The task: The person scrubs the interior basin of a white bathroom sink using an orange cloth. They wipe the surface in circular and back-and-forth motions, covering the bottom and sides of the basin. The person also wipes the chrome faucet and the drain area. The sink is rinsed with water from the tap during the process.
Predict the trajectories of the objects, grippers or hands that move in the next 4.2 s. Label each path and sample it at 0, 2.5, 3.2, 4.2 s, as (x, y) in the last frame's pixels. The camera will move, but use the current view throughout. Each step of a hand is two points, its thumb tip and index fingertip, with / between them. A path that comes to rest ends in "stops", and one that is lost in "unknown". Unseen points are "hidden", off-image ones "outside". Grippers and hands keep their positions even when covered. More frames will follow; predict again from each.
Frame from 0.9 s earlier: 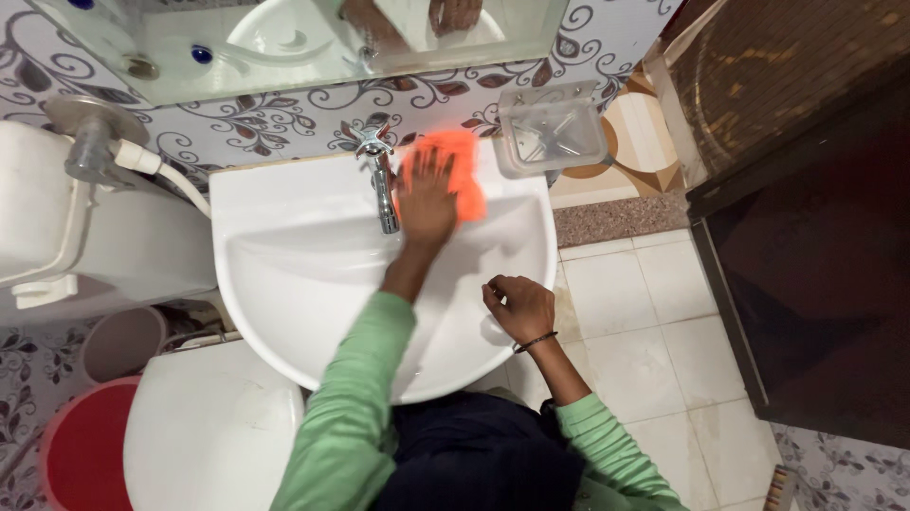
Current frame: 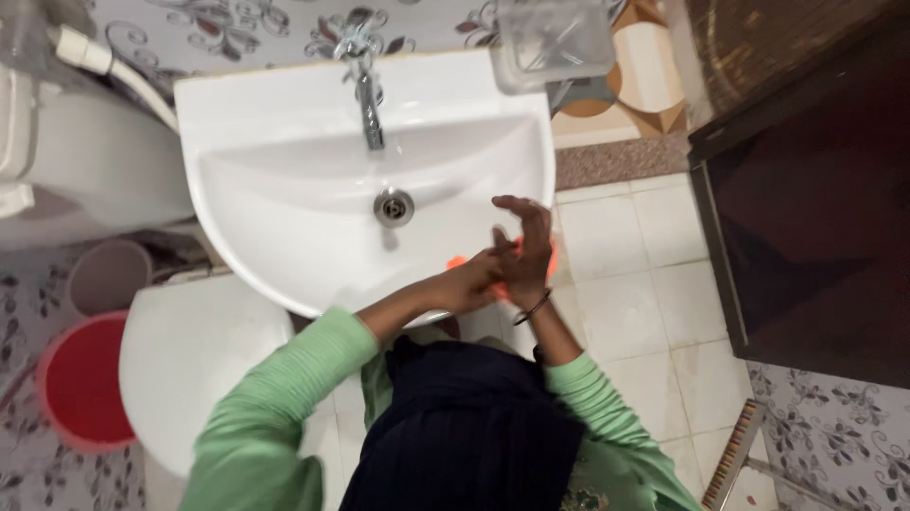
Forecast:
orange cloth: (500, 267) (343, 230) (362, 223) (443, 277)
left hand: (497, 303)/(521, 284) (358, 240)/(349, 218) (387, 226)/(364, 200) (437, 292)/(441, 259)
right hand: (494, 225)/(501, 207) (484, 228)/(484, 228) (479, 230)/(478, 229) (478, 230)/(474, 229)

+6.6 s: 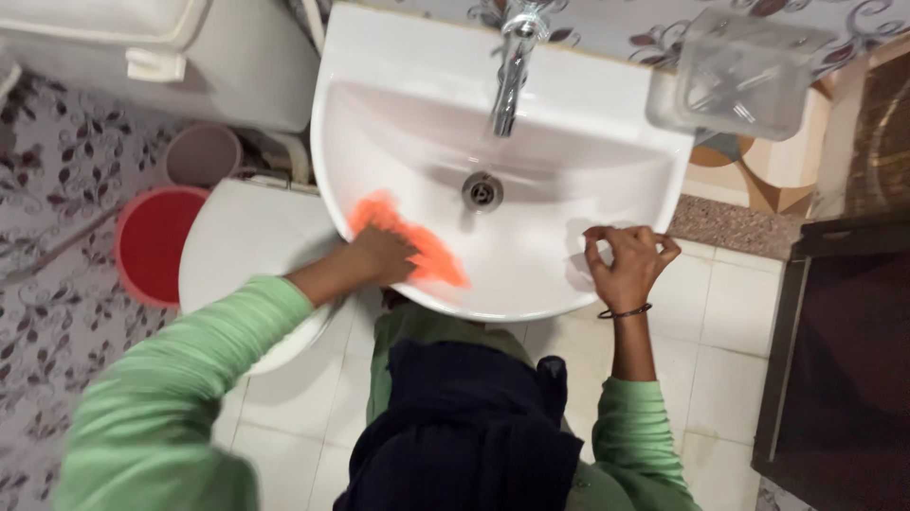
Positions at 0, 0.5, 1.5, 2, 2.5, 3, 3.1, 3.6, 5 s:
orange cloth: (407, 241) (526, 231) (454, 234) (568, 206) (441, 162) (432, 191) (398, 156) (552, 260) (466, 156)
left hand: (411, 269)/(414, 256) (539, 265)/(533, 230) (437, 256)/(451, 222) (579, 238)/(581, 217) (448, 194)/(457, 173) (439, 230)/(455, 201) (403, 197)/(415, 162) (549, 264)/(566, 235) (332, 115)/(300, 70)
right hand: (589, 239)/(590, 239) (595, 240)/(594, 240) (593, 237)/(593, 236) (586, 233)/(591, 231) (591, 235)/(590, 232) (589, 236)/(589, 234) (589, 236)/(590, 235) (559, 246)/(582, 208) (464, 194)/(452, 175)

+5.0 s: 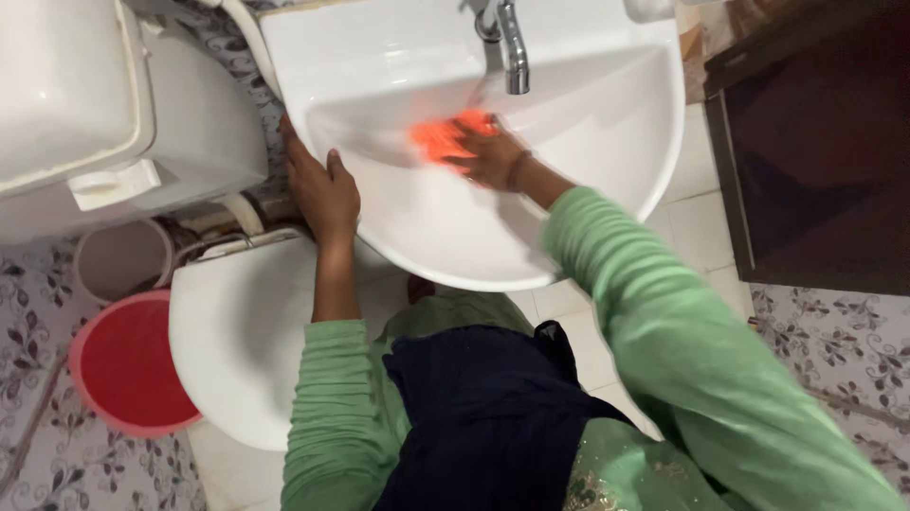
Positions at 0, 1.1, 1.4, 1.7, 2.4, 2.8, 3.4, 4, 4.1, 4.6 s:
orange cloth: (455, 138) (638, 114) (413, 227) (622, 109) (607, 110) (465, 235) (416, 234) (430, 182) (405, 220) (490, 158)
left hand: (334, 155)/(282, 121) (352, 160)/(303, 122) (349, 162)/(303, 123) (346, 163)/(299, 126) (338, 163)/(292, 128) (454, 72)/(440, 21) outside (378, 124)/(353, 77) (368, 130)/(334, 79) (345, 121)/(308, 70)
right hand: (467, 175)/(449, 161) (584, 181)/(592, 145) (431, 249)/(410, 236) (572, 170)/(578, 142) (554, 176)/(556, 143) (467, 256)/(451, 230) (433, 259)/(418, 230) (404, 198)/(405, 168) (408, 232)/(397, 213) (437, 174)/(456, 138)

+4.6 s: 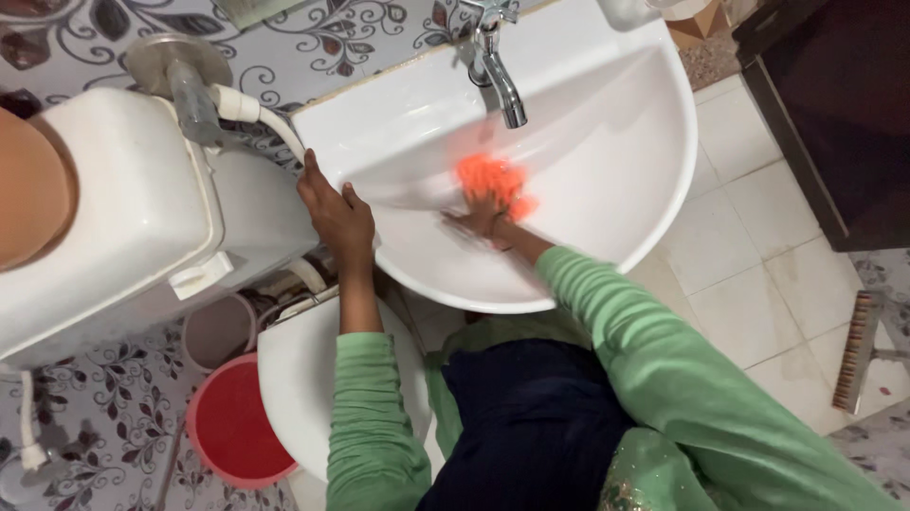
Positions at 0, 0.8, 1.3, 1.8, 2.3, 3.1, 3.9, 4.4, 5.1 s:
orange cloth: (493, 185) (427, 223) (598, 130) (657, 136) (499, 273) (613, 177) (607, 118) (572, 212) (603, 174)
right hand: (445, 210)/(458, 173) (415, 248)/(415, 221) (550, 190)/(556, 156) (627, 207)/(621, 179) (505, 283)/(486, 269) (584, 227)/(571, 205) (565, 187)/(569, 151) (561, 249)/(547, 227) (566, 229)/(561, 207)

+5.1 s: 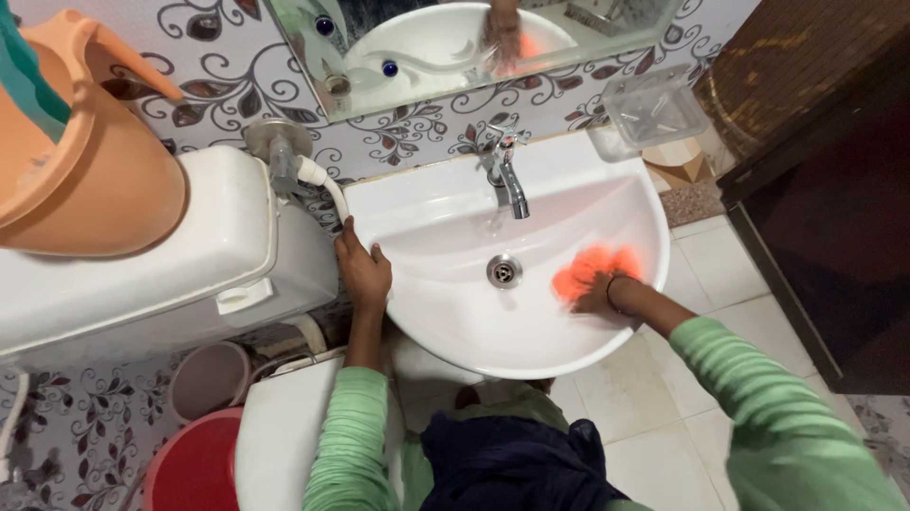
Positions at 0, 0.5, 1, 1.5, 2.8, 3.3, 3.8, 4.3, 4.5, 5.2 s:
orange cloth: (596, 273) (466, 338) (549, 326) (488, 314) (569, 278) (402, 294) (566, 316) (436, 297) (574, 306) (519, 289)
left hand: (375, 246)/(346, 216) (387, 252)/(366, 224) (558, 307)/(557, 278) (510, 335)/(510, 315) (571, 292)/(546, 269) (426, 307)/(410, 286) (552, 320)/(553, 306) (456, 312)/(457, 296) (586, 317)/(584, 299) (538, 298)/(531, 274)
right hand: (561, 315)/(558, 298) (463, 349)/(448, 340) (560, 340)/(550, 332) (597, 252)/(593, 249) (591, 265)/(571, 225) (589, 253)/(581, 239) (585, 258)/(579, 243) (585, 261)/(580, 245) stops

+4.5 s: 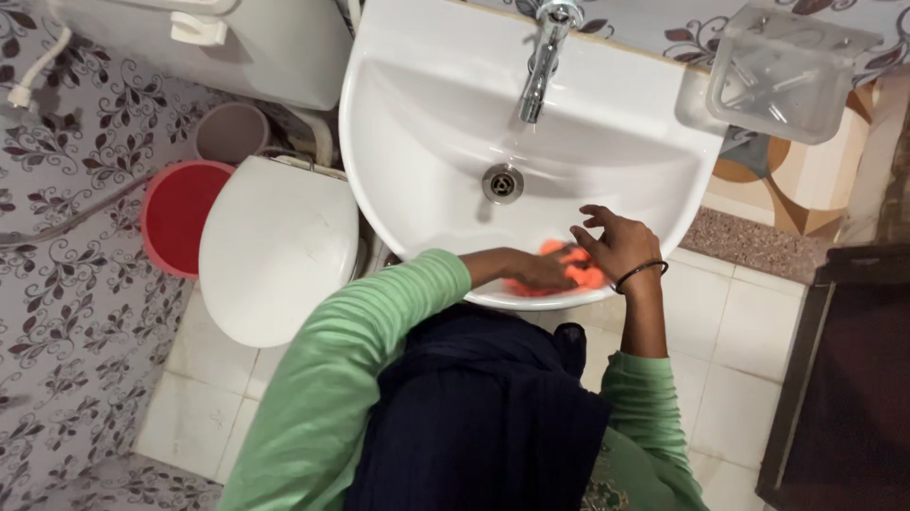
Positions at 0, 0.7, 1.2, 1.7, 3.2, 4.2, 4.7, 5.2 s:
orange cloth: (557, 268) (523, 221) (557, 198) (381, 98) (516, 89) (514, 76) (473, 65) (428, 51)
left hand: (559, 285)/(574, 268) (534, 240)/(545, 215) (546, 226)/(564, 204) (376, 123)/(387, 112) (514, 129)/(533, 88) (515, 124)/(510, 45) (495, 120)/(485, 48) (469, 104)/(445, 36)
right hand: (575, 231)/(586, 213) (577, 234)/(592, 215) (588, 228)/(598, 211) (587, 235)/(600, 218) (580, 247)/(593, 229) stops

